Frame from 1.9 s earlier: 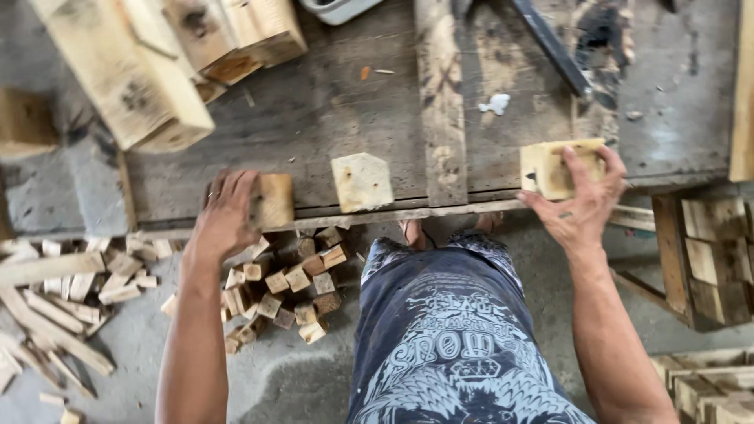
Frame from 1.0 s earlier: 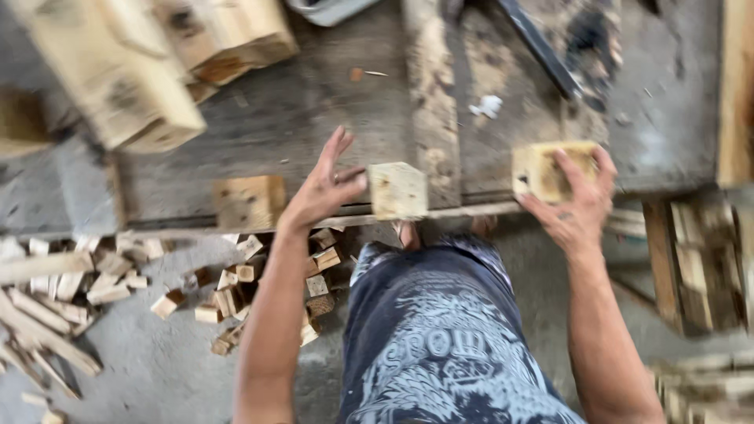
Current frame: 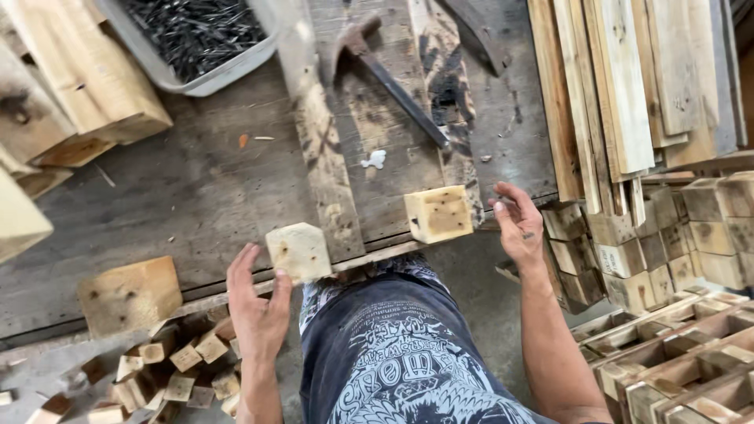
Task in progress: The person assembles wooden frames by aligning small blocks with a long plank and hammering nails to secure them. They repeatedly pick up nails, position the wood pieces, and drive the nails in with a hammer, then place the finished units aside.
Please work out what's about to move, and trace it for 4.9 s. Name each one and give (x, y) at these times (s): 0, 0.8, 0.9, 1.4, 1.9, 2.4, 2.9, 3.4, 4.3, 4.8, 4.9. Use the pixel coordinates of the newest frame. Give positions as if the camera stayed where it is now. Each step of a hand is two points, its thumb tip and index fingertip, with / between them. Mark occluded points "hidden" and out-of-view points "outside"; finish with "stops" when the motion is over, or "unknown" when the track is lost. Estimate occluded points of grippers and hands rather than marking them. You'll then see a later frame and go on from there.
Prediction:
yellow wooden block: (438, 214) (438, 214) (438, 214) (438, 214) (438, 214) (438, 214) (438, 214) (438, 214) (428, 196) stops
long pale wooden plank: (620, 59) (620, 59) (620, 59) (604, 45) (365, 98) (322, 237) (295, 267) (280, 264) (310, 253) stops
left hand: (280, 271)/(254, 247) (229, 94)/(217, 79) (270, 109)/(258, 90) (283, 185)/(272, 169) (160, 292)/(150, 282) (103, 299)/(68, 326) (87, 333)/(47, 327) (36, 340)/outside (391, 259)/(379, 206) (397, 252)/(385, 203) (399, 249)/(388, 202)
right hand: (497, 204)/(500, 186) (518, 177)/(523, 169) (557, 155)/(567, 148) (567, 120)/(618, 98) (493, 210)/(501, 159) (424, 239)/(402, 198) (461, 255)/(462, 195) (439, 257)/(432, 192) (431, 247)/(425, 188) stops

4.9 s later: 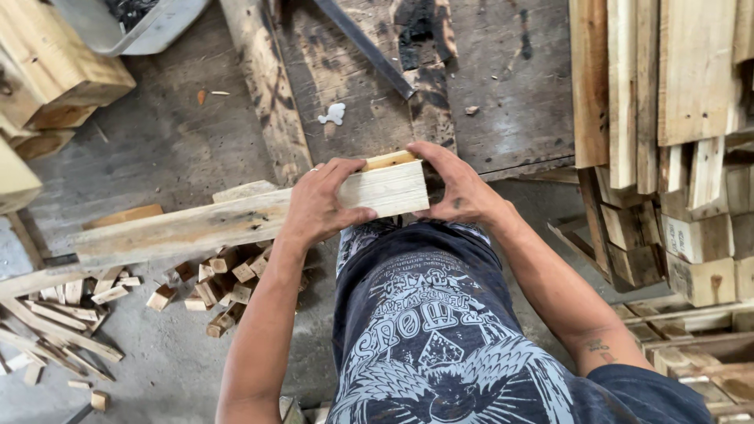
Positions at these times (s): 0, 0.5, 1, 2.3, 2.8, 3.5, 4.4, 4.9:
yellow wooden block: (389, 160) (402, 157) (409, 162) (405, 151) stops
rusty claw hammer: (353, 35) (353, 35) (353, 35) (353, 35) outside (502, 110) (549, 256) (532, 259)
handful of nails: hidden hidden hidden hidden hidden outside (366, 172) (395, 166)
left hand: (372, 217)/(362, 164) (401, 220)/(390, 163) (408, 235)/(407, 176) outside outside outside (371, 186)/(370, 158) (419, 162)/(411, 158)
right hand: (417, 219)/(412, 145) (438, 211)/(426, 161) (456, 228)/(452, 163) (456, 203)/(477, 130) (419, 52)/(426, 24) (511, 164)/(526, 141) (516, 272)/(527, 269) (507, 275)/(517, 268)

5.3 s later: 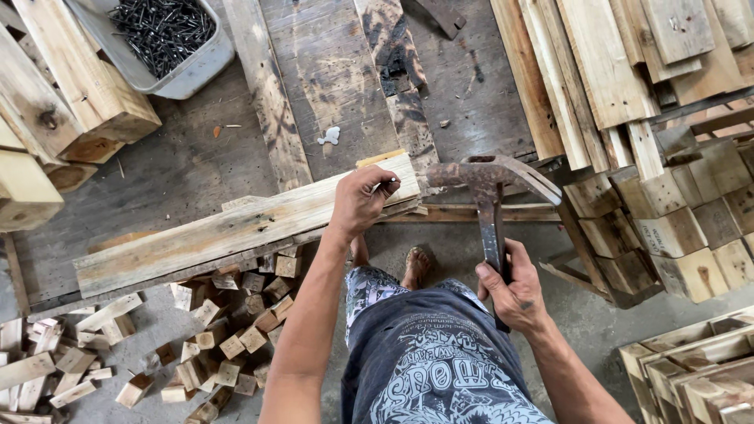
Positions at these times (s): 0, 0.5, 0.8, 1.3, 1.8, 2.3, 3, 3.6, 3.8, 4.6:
long pale wooden plank: (250, 226) (250, 226) (250, 226) (261, 231) (264, 228) (268, 228) (271, 225) (270, 226) (270, 227) (265, 232)
rusty claw hammer: (491, 224) (454, 215) (498, 217) (452, 229) (449, 235) (462, 239) (452, 251) (453, 255) (454, 254) (448, 242)
single dark nail: (391, 181) (392, 189) (396, 191) (403, 195) stops
left hand: (397, 184)/(395, 179) (398, 188)/(399, 188) (351, 177)/(353, 179) (343, 235)/(335, 167) (347, 227)/(338, 169) (352, 228)/(341, 168) (357, 231)/(352, 168) (357, 232)/(351, 170) (356, 232)/(351, 168) (338, 239)/(342, 173)
right hand: (480, 267)/(487, 245) (465, 257)/(471, 224) (487, 262)/(499, 235) (448, 268)/(444, 254) (444, 272)/(441, 259) (458, 270)/(453, 258) (450, 287)/(446, 275) (447, 288)/(444, 276) (449, 287)/(446, 277) (443, 287)/(440, 273)

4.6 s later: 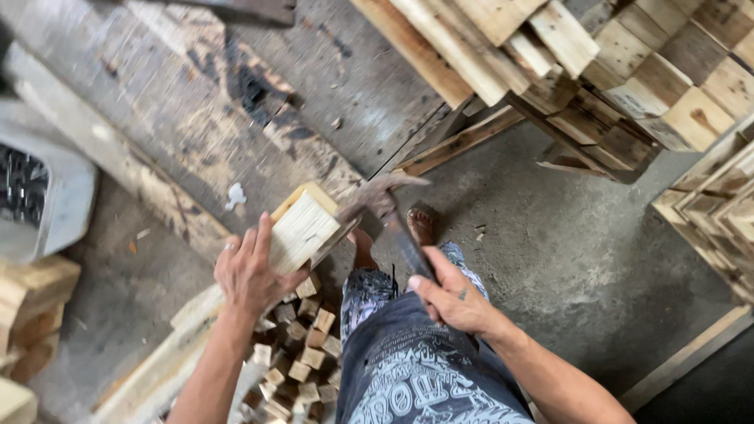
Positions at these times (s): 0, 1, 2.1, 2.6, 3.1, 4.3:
long pale wooden plank: (212, 324) (194, 331) (190, 335) (187, 332) (191, 326) (214, 296)
rusty claw hammer: (398, 232) (427, 170) (577, 214) (399, 194) (406, 177) (237, 250)
left hand: (300, 274)/(263, 215) (327, 239)/(284, 190) (324, 226)/(280, 178) (325, 223)/(278, 179) (321, 207)/(281, 166) (173, 380)/(124, 344)
right hand: (412, 281)/(406, 264) (436, 215)/(432, 203) (417, 234)/(422, 215) (401, 224)/(396, 214) (417, 209)/(423, 190) (262, 281)/(255, 260)

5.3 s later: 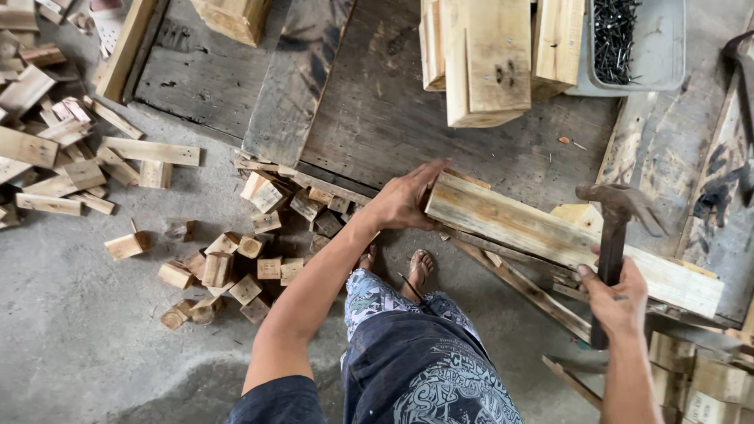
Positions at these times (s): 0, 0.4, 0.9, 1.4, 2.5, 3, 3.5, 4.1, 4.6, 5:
long pale wooden plank: (569, 244) (570, 245) (572, 243) (570, 245) (571, 247) (564, 252) (565, 252) (570, 251) (588, 253) (588, 253)
rusty claw hammer: (613, 245) (542, 194) (542, 189) (538, 190) (532, 182) (513, 181) (504, 178) (498, 178) (552, 232) (524, 236)
handful of nails: hidden hidden hidden hidden hidden (363, 276) (394, 200) hidden hidden hidden
left hand: (432, 232)/(445, 156) (435, 232)/(452, 160) (439, 235)/(454, 161) (435, 236)/(449, 165) (411, 219)/(391, 172) (364, 259)/(367, 255) (412, 202)/(413, 195) (439, 190)/(444, 184) (446, 194)/(451, 187) (451, 193)/(450, 188)
right hand: (581, 268)/(595, 256) (521, 225)/(539, 216) (520, 215)/(537, 205) (514, 217)/(533, 211) (509, 217)/(532, 214) (493, 218)/(518, 218) (485, 213)/(509, 212) (483, 211)/(504, 212) (521, 260)/(561, 226) (505, 261)/(531, 237)

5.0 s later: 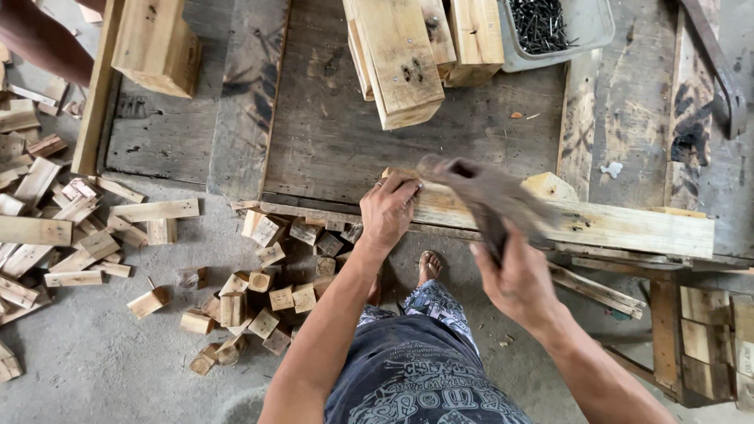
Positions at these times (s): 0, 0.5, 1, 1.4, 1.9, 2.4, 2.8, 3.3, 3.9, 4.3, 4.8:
long pale wooden plank: (554, 221) (554, 221) (549, 222) (540, 216) (540, 216) (542, 214) (544, 214) (543, 206) stops
rusty claw hammer: (489, 218) (481, 228) (501, 238) (553, 231) (577, 212) (636, 212) (510, 204) (479, 217) (463, 214) (454, 214) (459, 175)
handful of nails: hidden hidden hidden (397, 214) (390, 211) (390, 206) (391, 202) (390, 196) (351, 228) hidden hidden
left hand: (419, 191)/(416, 186) (410, 191)/(416, 177) (413, 203)/(394, 189) (406, 201)/(393, 195) (399, 199)/(388, 193) (399, 191)/(387, 186) (401, 195)/(390, 191) (403, 192)/(391, 185) (346, 212)/(338, 196) (366, 185)/(367, 181) (394, 167)/(391, 164)
right hand: (475, 246)/(496, 218) (483, 265)/(501, 255) (494, 264)/(519, 259) (521, 265)/(532, 253) (528, 257)/(532, 255) (560, 257)/(560, 248) (488, 239)/(509, 200) (473, 252)/(485, 249) (457, 242)/(473, 239) (449, 242)/(460, 234) (443, 207)/(453, 196)

